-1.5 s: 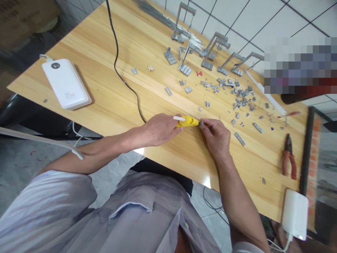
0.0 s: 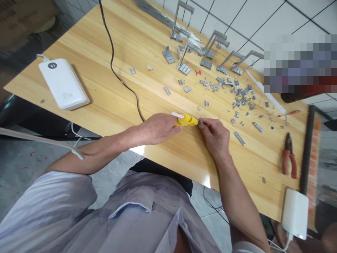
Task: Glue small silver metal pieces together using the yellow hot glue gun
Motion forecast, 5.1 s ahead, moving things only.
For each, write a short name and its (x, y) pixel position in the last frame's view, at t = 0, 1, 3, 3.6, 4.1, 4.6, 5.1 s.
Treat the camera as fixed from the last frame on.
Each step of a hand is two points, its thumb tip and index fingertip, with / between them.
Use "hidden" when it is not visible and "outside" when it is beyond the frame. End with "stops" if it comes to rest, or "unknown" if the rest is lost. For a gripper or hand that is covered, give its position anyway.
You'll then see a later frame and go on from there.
yellow hot glue gun: (185, 121) (185, 119) hidden (183, 117) (185, 95) (184, 97) (184, 98)
small silver metal piece: (201, 122) (208, 120) (216, 121) (219, 120) (222, 120) (229, 119) (217, 130)
right hand: (201, 125)/(198, 120) (210, 121)/(209, 117) (219, 122)/(218, 117) (221, 121)/(219, 115) (226, 121)/(223, 116) (229, 126)/(231, 118) (218, 130)/(222, 123)

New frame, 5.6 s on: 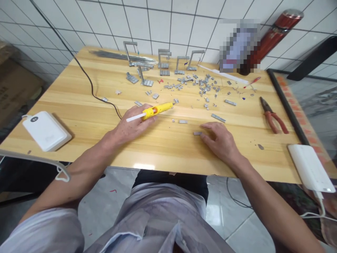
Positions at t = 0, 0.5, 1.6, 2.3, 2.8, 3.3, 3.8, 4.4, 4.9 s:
yellow hot glue gun: (156, 110) (158, 111) hidden (153, 104) (150, 103) (153, 107) (154, 109) (157, 111) (156, 112)
small silver metal piece: (197, 134) (200, 127) (193, 121) (196, 110) (186, 112) (186, 111) (184, 113) stops
right hand: (202, 135)/(200, 127) (201, 126)/(200, 127) (196, 121)/(194, 123) (198, 112)/(193, 110) (190, 113)/(184, 112) (190, 113)/(185, 112) (188, 114)/(183, 114) stops

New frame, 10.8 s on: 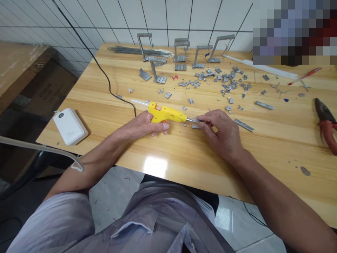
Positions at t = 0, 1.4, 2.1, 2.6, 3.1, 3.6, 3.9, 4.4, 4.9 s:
yellow hot glue gun: (165, 114) (167, 114) (168, 114) (166, 113) (169, 117) (174, 129) (175, 128) (171, 121) (165, 113)
small silver metal piece: (196, 120) (201, 117) (198, 117) (198, 118) (204, 120) (207, 124) (207, 124) (204, 122) (203, 117)
left hand: (171, 127)/(167, 127) (173, 128)/(170, 128) (174, 129)/(170, 129) (174, 129)/(167, 132) (174, 130)/(173, 131) (171, 132)/(168, 133) (172, 132)/(169, 132) (174, 128)/(172, 130) (172, 123)/(170, 128)
right hand: (200, 123)/(195, 121) (202, 121)/(201, 116) (196, 122)/(197, 118) (197, 123)/(196, 119) (201, 124)/(200, 119) (201, 126)/(200, 121) (201, 126)/(200, 122) (202, 124)/(200, 121) (206, 121)/(202, 118)

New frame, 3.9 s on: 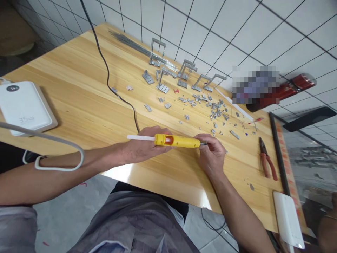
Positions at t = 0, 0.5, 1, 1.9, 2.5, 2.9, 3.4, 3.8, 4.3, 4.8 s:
yellow hot glue gun: (175, 141) (172, 134) (168, 124) stops
small silver metal piece: (203, 144) (201, 142) (200, 137) (195, 138) (198, 137) stops
left hand: (172, 145)/(167, 144) (176, 142)/(170, 141) (174, 137)/(168, 140) (175, 138)/(165, 136) (173, 137)/(164, 138) (174, 137)/(164, 138) (173, 137)/(164, 136) (175, 138)/(165, 138) stops

